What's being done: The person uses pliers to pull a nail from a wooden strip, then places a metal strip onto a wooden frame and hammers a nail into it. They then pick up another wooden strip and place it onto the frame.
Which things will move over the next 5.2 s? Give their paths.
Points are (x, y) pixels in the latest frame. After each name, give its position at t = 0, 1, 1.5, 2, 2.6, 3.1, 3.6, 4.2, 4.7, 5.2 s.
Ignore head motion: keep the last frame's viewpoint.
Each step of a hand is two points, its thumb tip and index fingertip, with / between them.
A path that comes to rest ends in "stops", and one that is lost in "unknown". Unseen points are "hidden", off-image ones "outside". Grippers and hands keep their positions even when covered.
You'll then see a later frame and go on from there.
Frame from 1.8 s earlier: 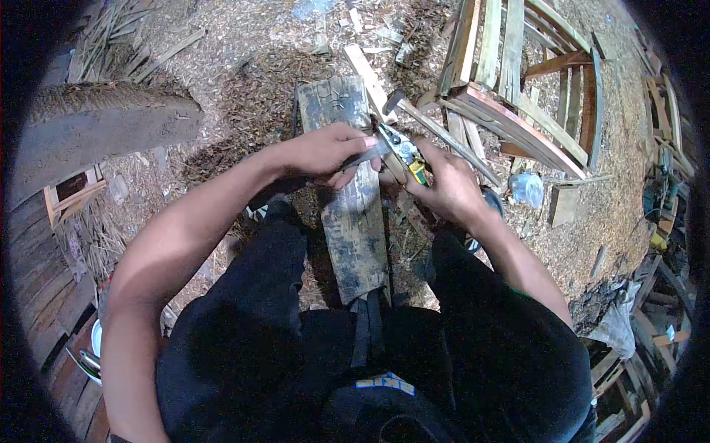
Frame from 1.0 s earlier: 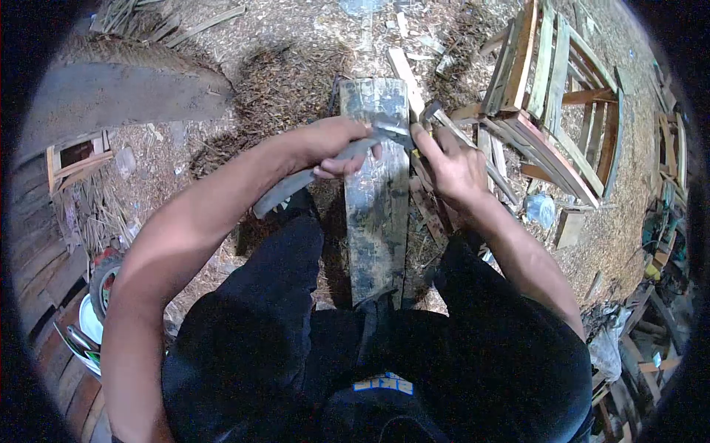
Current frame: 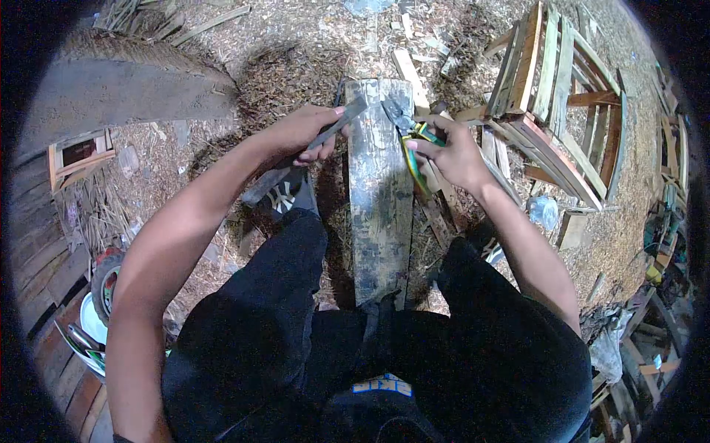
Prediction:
green and yellow handled pliers: (409, 132) (433, 151) (438, 152) (444, 153) stops
dark gray wooden strip: (307, 148) (366, 122) (446, 118) (455, 115) (440, 100) (437, 95) (426, 89) (437, 89) (453, 113) (650, 147)
left hand: (338, 108)/(343, 136) (405, 83)/(405, 84) (463, 37)/(486, 48) (454, 28)/(472, 35) (418, 30)/(428, 36) (401, 23)/(412, 31) (386, 27)/(401, 43) (405, 35)/(414, 31) (429, 43)/(434, 60) (398, 0)/(406, 26)
right hand: (409, 147)/(416, 122) (456, 180)/(450, 164) (438, 199)/(421, 185) (456, 191)/(442, 188) (471, 168)/(448, 163) (479, 162)/(466, 152) (487, 157)/(466, 147) (473, 167)/(472, 154) (464, 196)/(457, 187) (626, 166)/(617, 152)

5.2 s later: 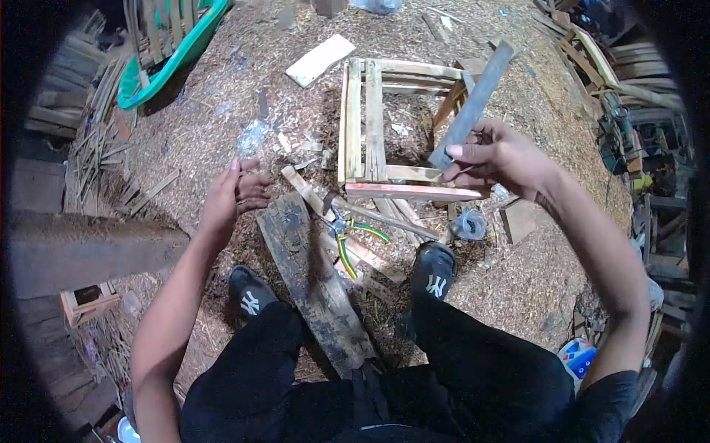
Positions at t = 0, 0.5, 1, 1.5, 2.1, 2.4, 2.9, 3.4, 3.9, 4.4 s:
dark gray wooden strip: (473, 106) (446, 112) (464, 122) (462, 123) (464, 123) stops
left hand: (234, 158)/(258, 164) (222, 171)/(242, 176) (221, 175)/(239, 180) (223, 176)/(243, 180) (225, 176)/(245, 182) stops
right hand: (449, 150)/(447, 141) (445, 144)/(442, 139) (472, 146)/(469, 113) (471, 146)/(462, 105) (459, 139)/(461, 103) (459, 140)/(461, 109) (457, 145)/(463, 113) (459, 144)/(468, 113) (467, 153)/(467, 111) (467, 159)/(468, 115)

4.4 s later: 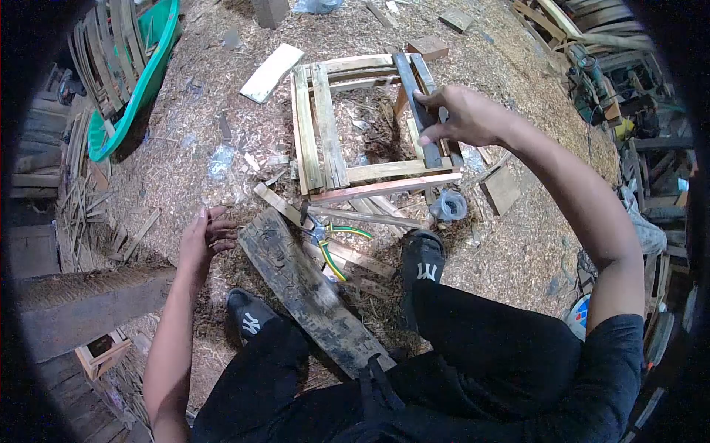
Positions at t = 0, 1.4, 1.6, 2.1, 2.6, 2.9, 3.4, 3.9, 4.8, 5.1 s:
dark gray wooden strip: (420, 109) (417, 106) (410, 101) (408, 92) (379, 91) (377, 98) (375, 101) stops
slatted wooden frame: (373, 124) (370, 124) (367, 119) (360, 109) (334, 107) (333, 114) stops
left hand: (202, 207)/(222, 210) (309, 145)/(295, 124) (309, 139)/(294, 116) (291, 134)/(278, 105) (269, 135)/(255, 113) (267, 143)/(256, 121) (268, 147)/(259, 125) (263, 149)/(249, 125) (192, 235)/(193, 223) (213, 224)/(213, 208)
right hand: (425, 142)/(420, 96) (417, 127)/(419, 115) (411, 118)/(411, 114) (409, 109)/(412, 105) (376, 111)/(384, 99) (372, 117)/(382, 105) (375, 122)/(382, 108) (387, 119)/(397, 107) (454, 210)/(454, 204) (452, 208)/(455, 202)

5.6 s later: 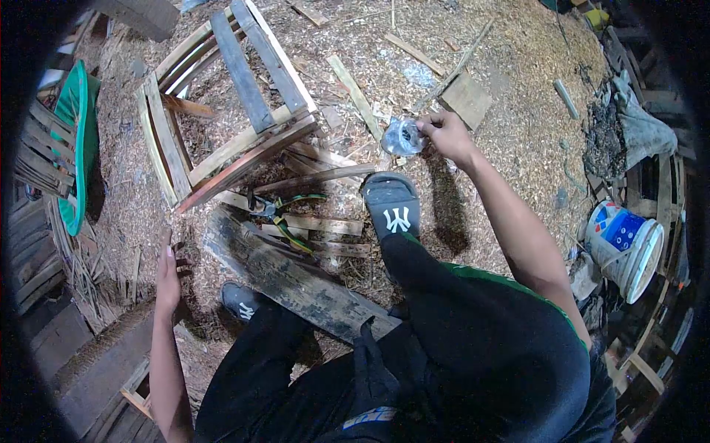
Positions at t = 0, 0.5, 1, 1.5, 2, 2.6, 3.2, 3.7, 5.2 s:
small metal nail: hidden hidden hidden hidden hidden hidden (317, 9) outside (213, 9)
left hand: (167, 249)/(169, 232) (167, 248)/(171, 232) (166, 250)/(170, 234) (166, 253)/(170, 238) (167, 250)/(170, 234) (165, 246)/(169, 231) (134, 98)/(124, 76) (225, 77)/(219, 26) unknown
right hand: (418, 125)/(417, 131) (413, 128)/(415, 131) (417, 127)/(417, 135) (415, 139)/(421, 138) (415, 141)/(415, 136) (412, 140)/(414, 132) (323, 8)/(324, 5) outside (216, 5)/(222, 1)

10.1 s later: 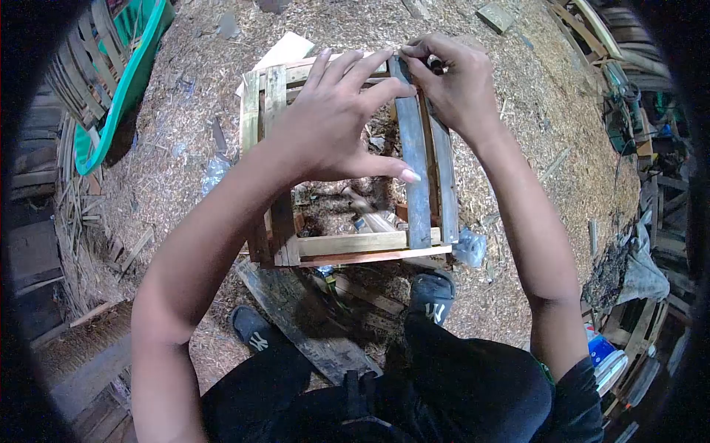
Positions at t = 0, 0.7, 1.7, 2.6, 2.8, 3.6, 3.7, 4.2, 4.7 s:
dark gray wooden strip: (414, 150) (413, 151) (412, 171) (412, 171) (412, 171) (406, 148) stops
wooden handled hammer: hidden hidden (357, 260) (351, 254) (370, 259) (534, 213) (543, 197) (538, 151) (508, 90)
left hand: (400, 174)/(404, 90) (398, 173)/(405, 89) (369, 118)/(364, 59) (287, 156)/(284, 90) (296, 126)/(296, 74) (394, 60)/(396, 44) (398, 62)/(403, 50) stops
right hand: (410, 58)/(413, 50) (416, 50)/(416, 43) (422, 251)/(419, 243) (388, 264)/(372, 245) (407, 264)/(395, 243) (537, 235)/(538, 227) (540, 224)/(540, 216) (537, 187)/(537, 175) (529, 144)/(527, 115)

